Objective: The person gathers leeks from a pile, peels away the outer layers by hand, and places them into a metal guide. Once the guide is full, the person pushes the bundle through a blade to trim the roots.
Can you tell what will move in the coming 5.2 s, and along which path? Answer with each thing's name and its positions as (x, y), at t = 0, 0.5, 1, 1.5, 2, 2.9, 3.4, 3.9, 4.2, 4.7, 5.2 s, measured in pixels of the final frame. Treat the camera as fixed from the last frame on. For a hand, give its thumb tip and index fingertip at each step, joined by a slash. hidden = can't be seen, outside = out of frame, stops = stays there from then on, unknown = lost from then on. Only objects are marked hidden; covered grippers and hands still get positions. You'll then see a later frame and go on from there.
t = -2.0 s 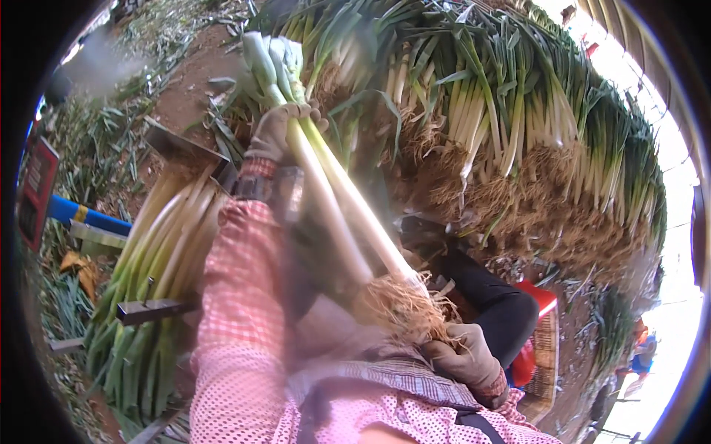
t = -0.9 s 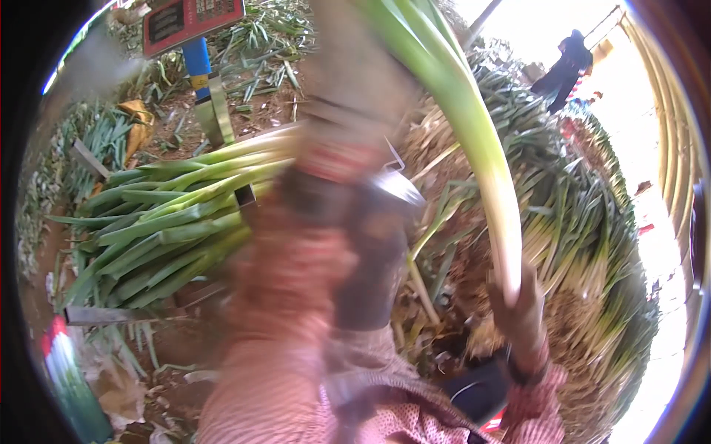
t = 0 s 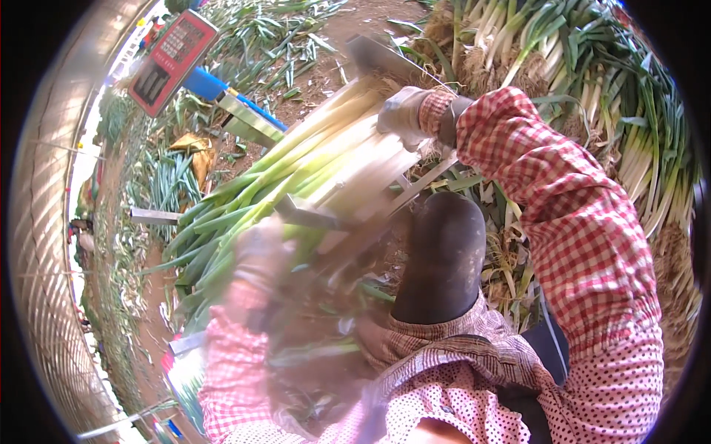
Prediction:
bunch of leeks: (322, 194) (339, 182) (325, 197) hidden hidden hidden hidden hidden hidden hidden hidden
bunch of leeks: hidden hidden hidden (515, 200) (491, 176) (541, 156) (515, 131) (522, 134) (557, 163) (535, 118) (529, 126)
left hand: (293, 244)/(279, 232) (320, 243)/(299, 224) (315, 231)/(301, 213) (488, 122)/(484, 111) (521, 113)/(519, 112) (552, 109)/(553, 117) (525, 92)/(519, 99) (538, 116)/(532, 119) (572, 148)/(567, 154) (551, 106)/(544, 106) (543, 111)/(535, 118)
right hand: (414, 144)/(396, 132) (434, 133)/(434, 131) (429, 143)/(420, 126) (511, 243)/(510, 240) (507, 204)/(511, 202) (553, 246)/(543, 233) (569, 271)/(572, 261) (637, 205)/(644, 203) (588, 206)/(592, 195) (554, 254)/(559, 248) (594, 186)/(602, 187)

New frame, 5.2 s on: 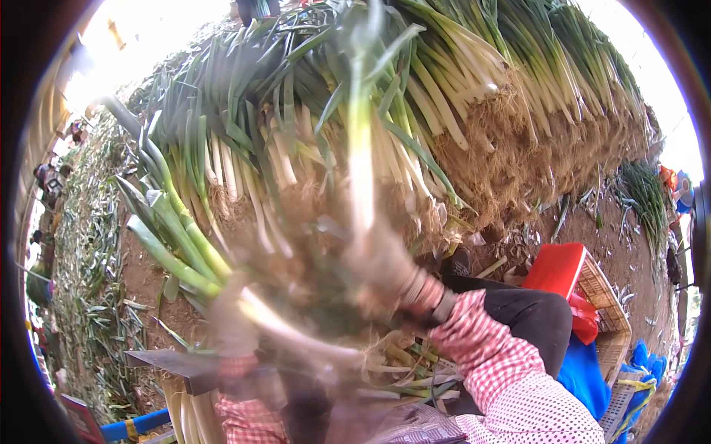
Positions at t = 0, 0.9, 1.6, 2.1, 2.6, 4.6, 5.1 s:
bunch of leeks: (244, 297) (253, 296) (320, 306) (253, 281) (297, 285) (335, 243) (355, 265)
left hand: (237, 273)/(245, 275) (240, 274)/(262, 277) (293, 296)/(329, 290) (232, 291)/(263, 259) (266, 284)/(301, 255) (301, 234)/(317, 216) (327, 225)/(339, 215)
right hand: (347, 247)/(362, 225) (410, 208)/(418, 198) (367, 384)/(358, 376) (433, 208)/(445, 189) (345, 338)/(333, 307) (482, 427)/(476, 415) (478, 374)/(478, 379)

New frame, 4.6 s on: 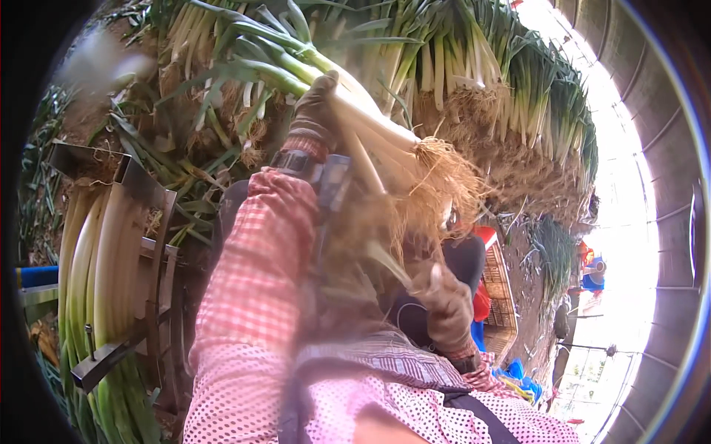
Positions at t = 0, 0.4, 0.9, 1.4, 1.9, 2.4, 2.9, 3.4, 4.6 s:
bunch of leeks: (339, 100) (356, 114) (341, 154) (331, 163) (432, 153) hidden (68, 301) (74, 293) hidden
left hand: (324, 76)/(335, 77) (335, 88)/(340, 91) (365, 152)/(349, 157) (336, 152)/(329, 170) (382, 134)/(410, 120) unknown
right hand: (424, 300)/(417, 287) (427, 238)/(425, 246) (384, 217)/(376, 210) (359, 235)/(344, 231) (520, 265)/(529, 219) unknown

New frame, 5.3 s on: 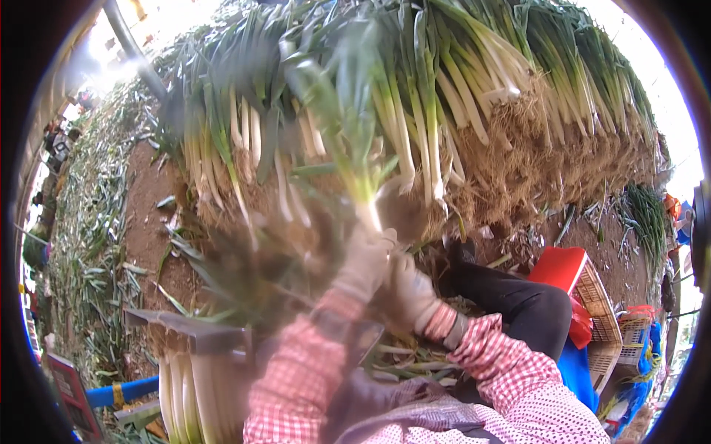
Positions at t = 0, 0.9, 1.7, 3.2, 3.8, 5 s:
bunch of leeks: (366, 205) (294, 255) (345, 234) (366, 231) (364, 221) (598, 264)
left hand: (376, 231)/(370, 224) (314, 274)/(309, 266) (357, 227)/(368, 234) (356, 226)/(395, 221) (380, 221)/(371, 219) (542, 244)/(518, 199)
right hand: (388, 267)/(396, 245) (409, 256)/(410, 246) (377, 297)/(379, 256) (402, 311)/(391, 302) (478, 354)/(485, 304) (647, 364)/(672, 323)

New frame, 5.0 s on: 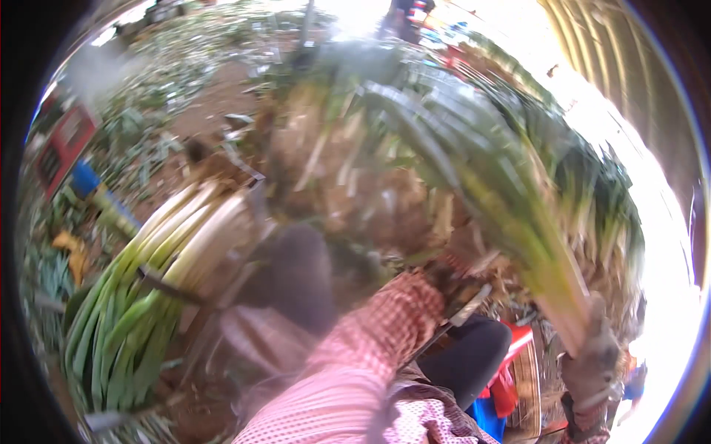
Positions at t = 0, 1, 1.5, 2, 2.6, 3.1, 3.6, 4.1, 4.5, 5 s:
bunch of leeks: (533, 244) (120, 245) (129, 242) (140, 245) (134, 236) hidden hidden hidden hidden hidden
bunch of leeks: hidden hidden hidden hidden hidden hidden hidden (412, 149) (435, 140) (407, 195)
single leek: hidden hidden hidden hidden hidden hidden hidden (479, 154) (478, 152) (424, 197)
left hand: (502, 232)/(495, 214) (113, 290)/(85, 245) (108, 251)/(115, 246) (112, 266)/(113, 263) (107, 251)/(103, 251) (107, 275)/(110, 264) (80, 201)/(74, 194) (401, 202)/(400, 214) (415, 180)/(414, 186) (402, 250)/(399, 251)
right hand: (577, 343)/(593, 293) (180, 203)/(160, 200) (181, 201)/(169, 196) (182, 194)/(185, 193) (190, 198)/(186, 195) (163, 192)/(155, 186) (410, 174)/(419, 170) (402, 196)/(409, 194) (465, 185)/(470, 186) (393, 250)/(401, 249)

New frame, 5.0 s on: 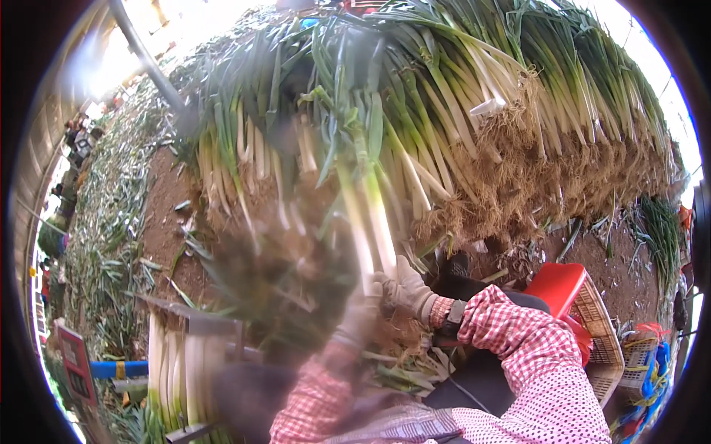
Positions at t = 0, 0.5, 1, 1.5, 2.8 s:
bunch of leeks: (353, 211) (263, 190) (268, 192) (282, 209) (118, 409)
single leek: (374, 200) (458, 90) (438, 143) (438, 143) hidden
left hand: (377, 285)/(380, 279) (261, 292)/(279, 303) (285, 278)/(286, 286) (309, 281)/(319, 288) unknown
right hand: (373, 279)/(387, 265) (466, 178)/(467, 175) (411, 198)/(420, 192) (368, 215)/(376, 211) (198, 396)/(137, 374)

